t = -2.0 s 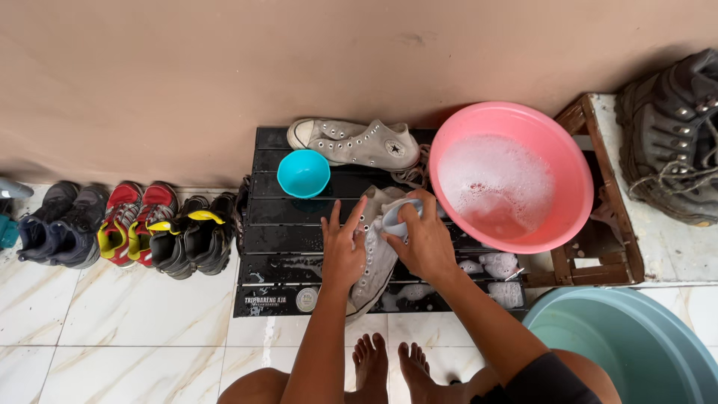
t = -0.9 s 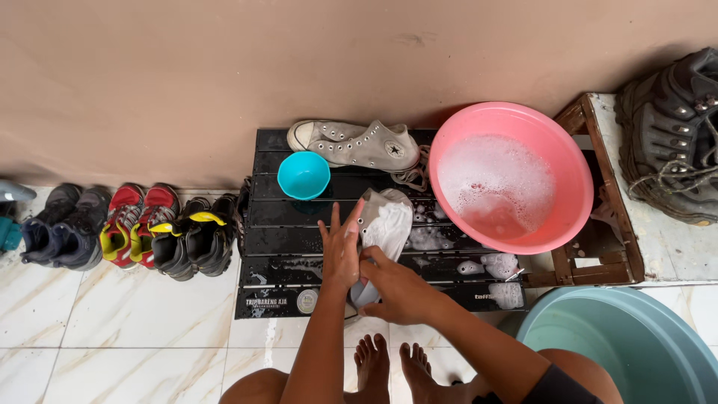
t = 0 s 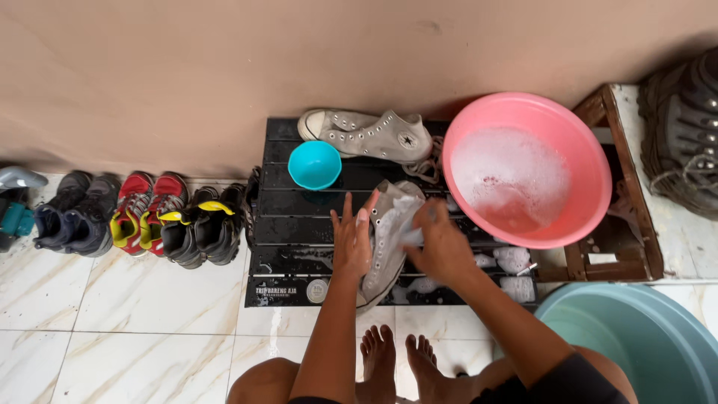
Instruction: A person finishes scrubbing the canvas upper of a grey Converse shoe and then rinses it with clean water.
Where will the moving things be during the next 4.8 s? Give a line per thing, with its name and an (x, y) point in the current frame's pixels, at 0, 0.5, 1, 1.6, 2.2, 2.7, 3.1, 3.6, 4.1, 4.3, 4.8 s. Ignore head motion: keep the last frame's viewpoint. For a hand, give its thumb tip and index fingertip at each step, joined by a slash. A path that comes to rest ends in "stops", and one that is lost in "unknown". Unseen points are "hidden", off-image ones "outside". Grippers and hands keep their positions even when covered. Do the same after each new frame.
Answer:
grey high-top canvas sneaker: (383, 245) (380, 249) (385, 246) (383, 247) (383, 243) (382, 244) (378, 249) (384, 250) (380, 248) (377, 244) (382, 265)
pale blue scrub brush: (414, 235) (407, 238) (398, 251) (403, 236) (382, 291) (377, 286) (398, 242) (467, 221) (501, 221) (516, 209) (498, 202)
left hand: (362, 211)/(378, 189) (362, 213)/(377, 191) (360, 211)/(377, 190) (360, 213)/(378, 191) (363, 213)/(377, 192) (362, 213)/(376, 192) (363, 211)/(381, 191) (381, 214)/(382, 191) (377, 217)/(370, 216) (362, 210)/(362, 211) (397, 225)/(394, 220)
right hand: (405, 252)/(415, 233) (403, 258)/(408, 236) (401, 273)/(399, 247) (396, 254)/(405, 234) (378, 311)/(383, 286) (369, 304)/(377, 270) (388, 263)/(398, 235) (451, 240)/(475, 220) (479, 236)/(509, 219) (496, 223)/(525, 205) (482, 219)/(507, 196)

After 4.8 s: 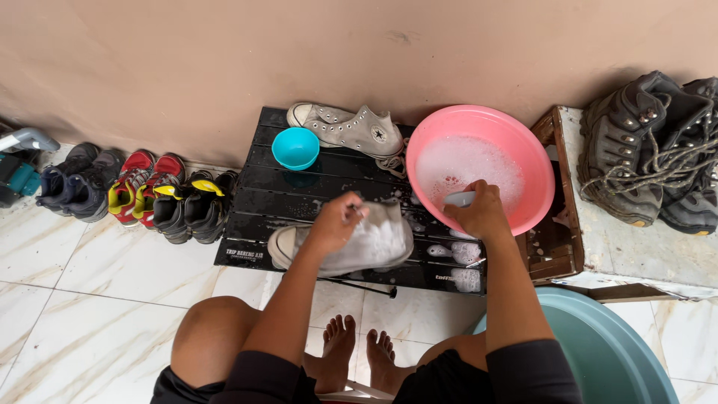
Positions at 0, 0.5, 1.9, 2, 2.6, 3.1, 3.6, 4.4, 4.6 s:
pale blue scrub brush: (459, 200) (464, 187) (430, 211) (428, 211) (389, 225) (378, 250) (407, 240) (404, 248) (401, 248)
left hand: (365, 210)/(363, 206) (359, 231)/(356, 236) (370, 215)/(357, 223) (365, 220)/(350, 229) (349, 247)/(349, 228) (349, 250)/(352, 244) (361, 240)/(358, 244) (354, 247)/(358, 250) (353, 247)/(353, 249)
right hand: (443, 213)/(469, 196) (450, 198)/(474, 184) (424, 206)/(439, 217) (423, 206)/(436, 215) (369, 228)/(401, 212) (357, 261)/(383, 238) (395, 237)/(413, 235) (392, 246)/(410, 253) (385, 248)/(407, 254)

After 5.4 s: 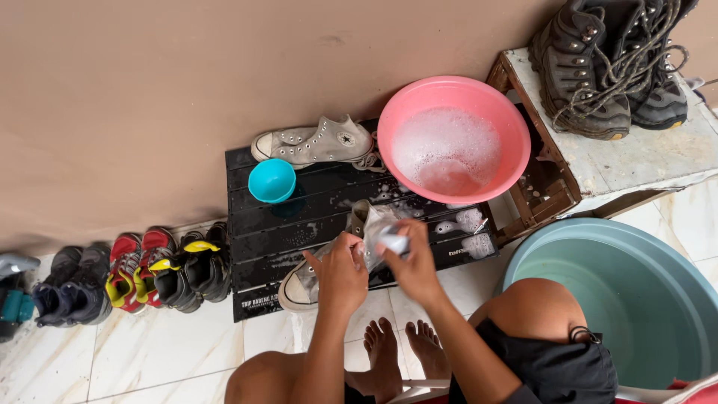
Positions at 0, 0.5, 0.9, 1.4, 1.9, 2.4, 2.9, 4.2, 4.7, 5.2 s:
pale blue scrub brush: (390, 241) (383, 249) (398, 229) (397, 232) (395, 231) (387, 237) (388, 234) (357, 253) (359, 250) (365, 241)
left hand: (358, 251)/(362, 251) (352, 252)/(352, 253) (352, 267)/(352, 268) (347, 255)/(350, 259) (347, 254)/(350, 257) (345, 256)/(348, 260) (345, 256)/(348, 259) (362, 274)/(344, 248) (365, 278)/(346, 245) (368, 275)/(345, 240)
right hand: (378, 248)/(397, 244) (368, 257)/(388, 252) (388, 241)/(403, 228) (386, 241)/(402, 232) (387, 242)/(401, 230) (379, 249)/(390, 235) (377, 242)/(390, 234) (355, 274)/(358, 256) (353, 266)/(360, 251) (362, 250)/(368, 238)

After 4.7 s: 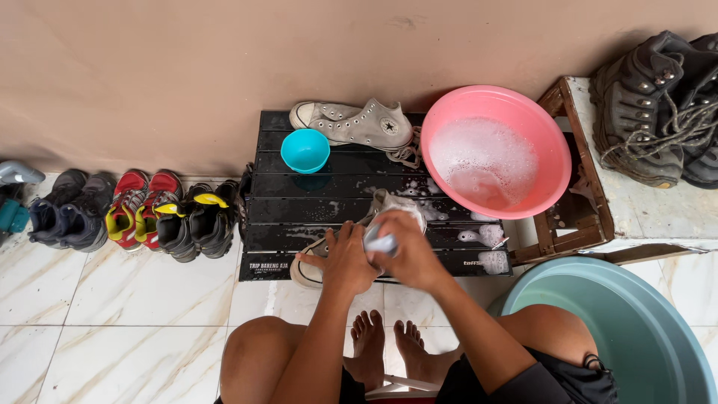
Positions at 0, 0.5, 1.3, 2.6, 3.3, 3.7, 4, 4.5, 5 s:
pale blue scrub brush: (379, 240) (387, 233) (380, 244) (424, 223) (416, 231) (386, 264) (383, 263) (376, 271) (388, 251)
left hand: (379, 268)/(365, 232) (383, 266)/(366, 227) (382, 266)/(367, 230) (375, 241)/(367, 227) (366, 224)/(366, 218) (362, 225)/(362, 221) (373, 238)/(372, 234) (364, 235)/(367, 233) (363, 236)/(368, 234)
right hand: (370, 254)/(381, 241) (381, 240)/(391, 230) (373, 260)/(380, 244) (413, 229)/(426, 224) (404, 236)/(417, 229) (376, 268)/(388, 260) (371, 278)/(379, 264) (358, 289)/(371, 271) (379, 263)/(386, 247)

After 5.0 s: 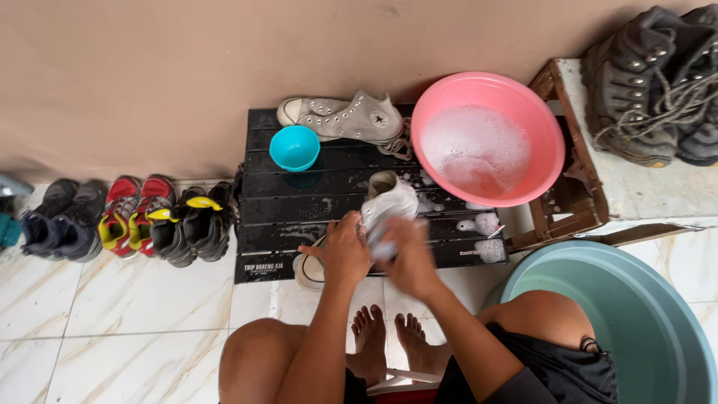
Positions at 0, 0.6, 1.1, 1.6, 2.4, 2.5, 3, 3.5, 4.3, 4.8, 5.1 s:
pale blue scrub brush: (383, 245) (395, 242) (478, 166) (472, 174) (427, 212) (412, 219) (409, 225) (413, 229) (422, 217) (411, 223) (408, 226)
left hand: (357, 231)/(362, 229) (367, 229)/(362, 223) (378, 221)/(377, 206) (384, 256)/(367, 207) (380, 223)/(373, 230) (382, 224)/(380, 219) (382, 223)/(381, 225) (381, 218)/(381, 225) (387, 217)/(388, 220) (382, 221)/(382, 223) (378, 218)/(379, 220)
right hand: (374, 257)/(381, 241) (384, 255)/(396, 242) (462, 171)/(482, 166) (460, 181)/(471, 172) (424, 206)/(431, 213) (403, 216)/(416, 213) (393, 225)/(413, 230) (399, 230)/(417, 233) (410, 215)/(426, 218) (398, 224)/(412, 224) (395, 227)/(412, 228)

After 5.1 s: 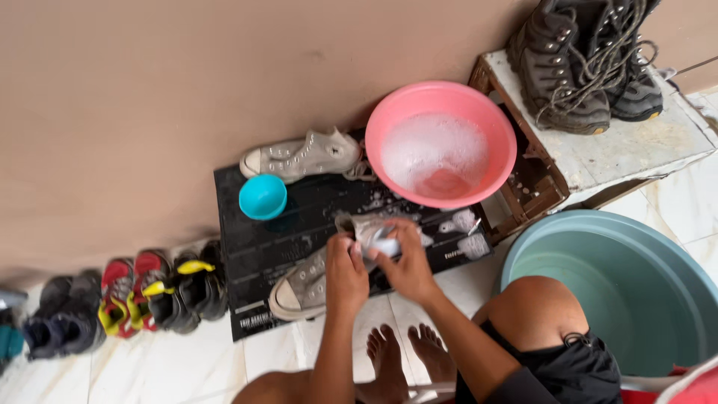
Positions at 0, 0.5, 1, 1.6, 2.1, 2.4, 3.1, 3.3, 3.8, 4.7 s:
pale blue scrub brush: (384, 245) (388, 239) (392, 235) (390, 235) (395, 237) (399, 239) (388, 244) stops
left hand: (353, 244)/(355, 246) (355, 245)/(358, 252) (360, 252)/(360, 251) (371, 249)/(367, 248) (367, 241)/(371, 241) (363, 241)/(370, 248) (357, 238)/(359, 249) stops
right hand: (371, 249)/(387, 245) (376, 243)/(391, 239) (381, 236)/(397, 233) (381, 233)/(389, 235) (384, 243)/(395, 245) (385, 244)/(399, 243) (378, 248)/(377, 228) (369, 253)/(367, 235) (381, 250)/(379, 228) (369, 252)/(371, 230)

